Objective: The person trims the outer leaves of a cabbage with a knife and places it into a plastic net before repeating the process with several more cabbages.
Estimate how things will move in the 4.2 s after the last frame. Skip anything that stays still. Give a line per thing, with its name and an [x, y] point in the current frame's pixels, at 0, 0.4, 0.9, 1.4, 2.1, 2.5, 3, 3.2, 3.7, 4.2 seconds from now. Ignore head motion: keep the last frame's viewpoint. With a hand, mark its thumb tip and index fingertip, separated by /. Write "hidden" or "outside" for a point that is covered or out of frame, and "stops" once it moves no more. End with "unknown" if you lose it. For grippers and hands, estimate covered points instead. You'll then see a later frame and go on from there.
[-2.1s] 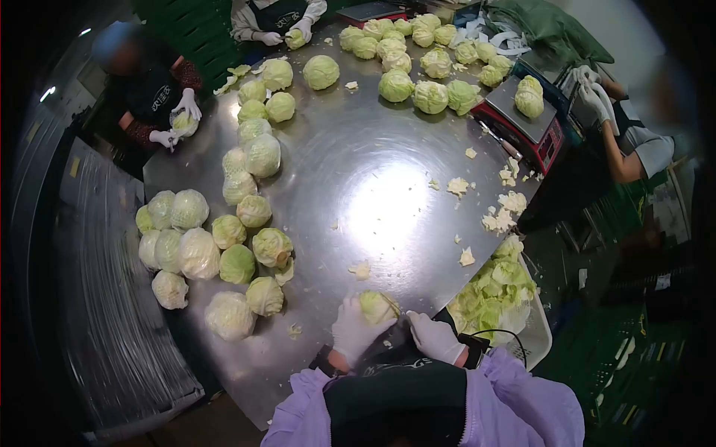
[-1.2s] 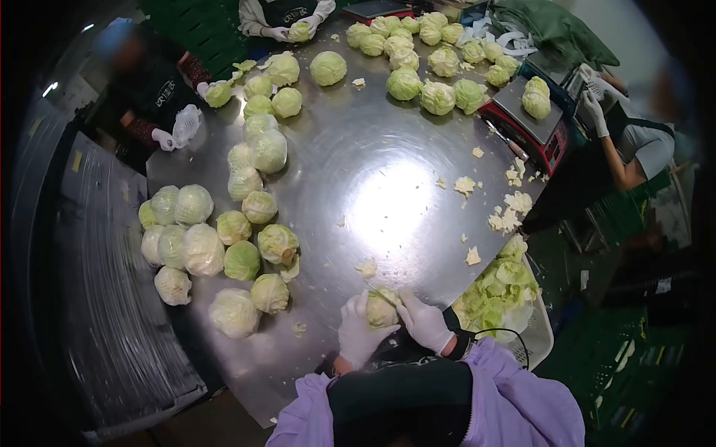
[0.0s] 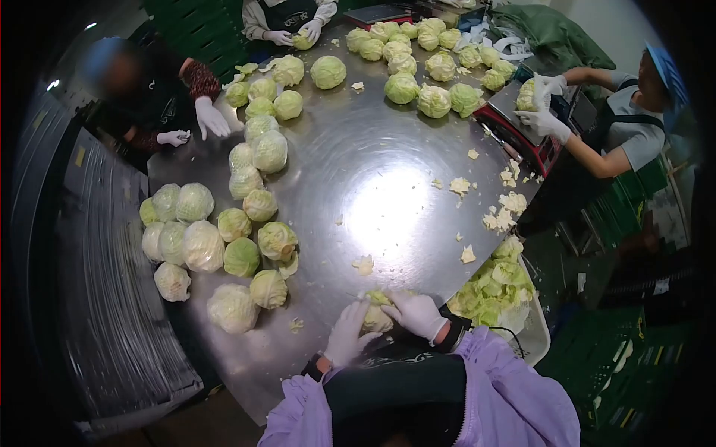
curved knife: hidden [392, 265] [402, 286] [485, 292] [382, 282] [393, 281] [408, 275] [411, 280] [395, 283] [447, 200]
pale green cabbage: [377, 314] [363, 318] [327, 310] [353, 288] [363, 302] [362, 294] [371, 300] [380, 305] [374, 301] [434, 171]
loose cabbage leaves: hidden [380, 284] [395, 317] hidden hidden hidden hidden hidden hidden hidden
left hand: [377, 336]/[369, 299] [361, 339]/[349, 303] [314, 311]/[323, 298] [324, 285]/[355, 274] [371, 312]/[348, 290] [343, 293]/[365, 285] [380, 320]/[351, 289] [384, 332]/[367, 300] [373, 312]/[357, 279] [334, 291]/[334, 282]
right hand: [385, 307]/[387, 292] [388, 285]/[389, 286] [410, 312]/[404, 298] [470, 300]/[468, 288] [394, 291]/[388, 293] [392, 291]/[381, 285] [396, 304]/[394, 275] [400, 310]/[393, 281] [391, 321]/[387, 277] [451, 172]/[436, 185]

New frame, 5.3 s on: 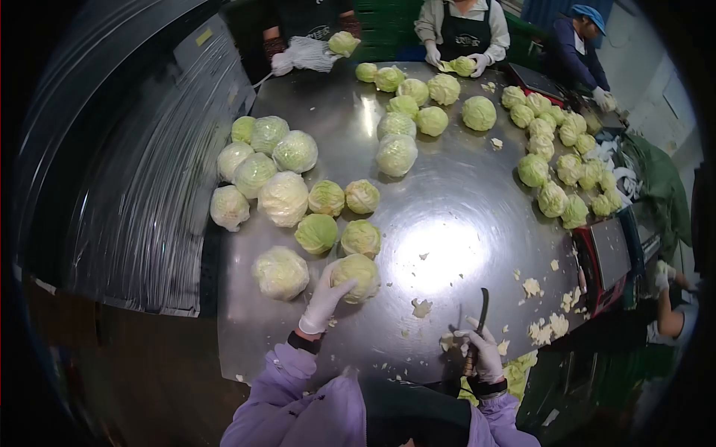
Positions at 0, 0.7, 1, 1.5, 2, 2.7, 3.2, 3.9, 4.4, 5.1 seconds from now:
curved knife: [479, 326] [567, 373] [497, 338] [419, 329] [423, 343] [423, 336] [414, 321] [409, 328] [401, 325] [419, 317]
pale green cabbage: [356, 278] [520, 99] stops
blemished yellow-green cabbage: [360, 239] [360, 239] [363, 239] [392, 330] [407, 332] [402, 336] [401, 331] [389, 335] [395, 327] [384, 331]
left hand: [358, 283]/[348, 261] [409, 289]/[394, 253] [366, 261]/[363, 218] [394, 348]/[378, 308] [416, 353]/[407, 309] [406, 354]/[402, 318] [408, 346]/[401, 312] [388, 348]/[381, 316] [399, 341]/[390, 315] [382, 341]/[380, 314]
right hand: [470, 332]/[468, 319] [550, 376]/[558, 362] [487, 351]/[492, 336] [416, 350]/[414, 334] [423, 355]/[425, 352] [420, 350]/[430, 331] [417, 338]/[421, 321] [416, 349]/[427, 327] [407, 338]/[417, 322] [416, 332]/[417, 327]

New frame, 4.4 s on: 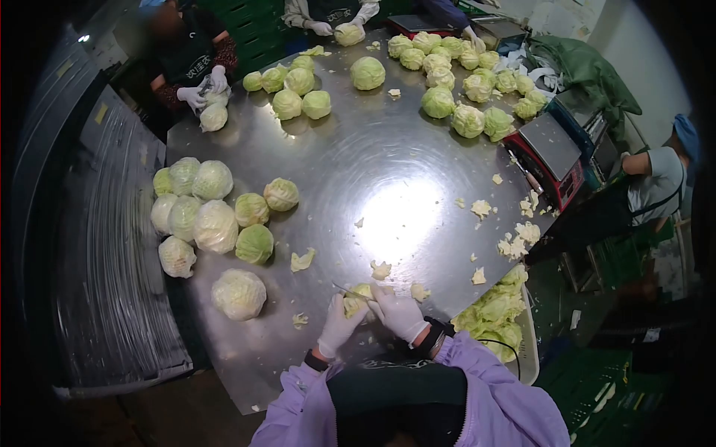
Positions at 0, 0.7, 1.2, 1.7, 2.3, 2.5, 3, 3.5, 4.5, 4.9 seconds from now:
curved knife: [359, 295] [377, 280] [368, 293] [376, 275] [439, 298] [494, 278] [387, 282] [367, 287] [399, 266] [437, 260]
blemished yellow-green cabbage: [359, 299] [352, 307] [376, 311] [372, 314] [319, 304] [337, 296] [363, 308] [359, 302] [373, 317] [364, 303]
small cabbage leaf piece: hidden hidden hidden hidden [461, 280] [514, 280] hidden hidden hidden hidden
loose cabbage leaves: hidden hidden hidden hidden hidden hidden hidden hidden [388, 291] [407, 297]
left hand: [366, 311]/[348, 290] [350, 317]/[339, 293] [381, 328]/[364, 296] [380, 334]/[358, 295] [312, 304]/[334, 290] [347, 306]/[354, 285] [378, 321]/[350, 291] [376, 310]/[353, 289] [373, 335]/[366, 293] [340, 293]/[371, 279]
right hand: [371, 305]/[374, 285] [379, 296]/[380, 290] [381, 313]/[389, 293] [382, 298]/[380, 287] [446, 303]/[447, 295] [480, 297]/[485, 284] [388, 303]/[383, 290] [378, 300]/[377, 285] [399, 284]/[397, 283] [429, 269]/[420, 276]

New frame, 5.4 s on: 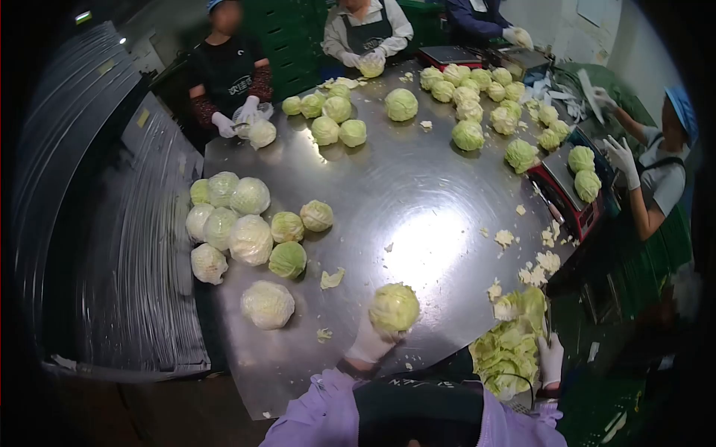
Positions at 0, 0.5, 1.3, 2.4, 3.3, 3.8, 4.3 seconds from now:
curved knife: [548, 322] [464, 299] [422, 298] [419, 318] [397, 302] [403, 317] [452, 307]
blemished yellow-green cabbage: [394, 307] [454, 293] [491, 152] stops
bright green cabbage: [288, 259] [288, 259] [356, 284] [394, 335] [386, 337] [369, 338] [355, 317]
loose cabbage leaves: hidden hidden hidden hidden hidden [394, 316] [411, 326]
left hand: [387, 310]/[398, 292] [350, 292]/[329, 275] [327, 276]/[354, 275] [399, 350]/[386, 315] [390, 352]/[370, 316] [368, 345]/[352, 317] [336, 305]/[359, 302]
right hand: [539, 340]/[546, 329] [469, 284]/[450, 285] [414, 307]/[408, 296] [417, 335]/[415, 328] [407, 313]/[406, 309] [394, 341]/[396, 320] [443, 330]/[441, 319]

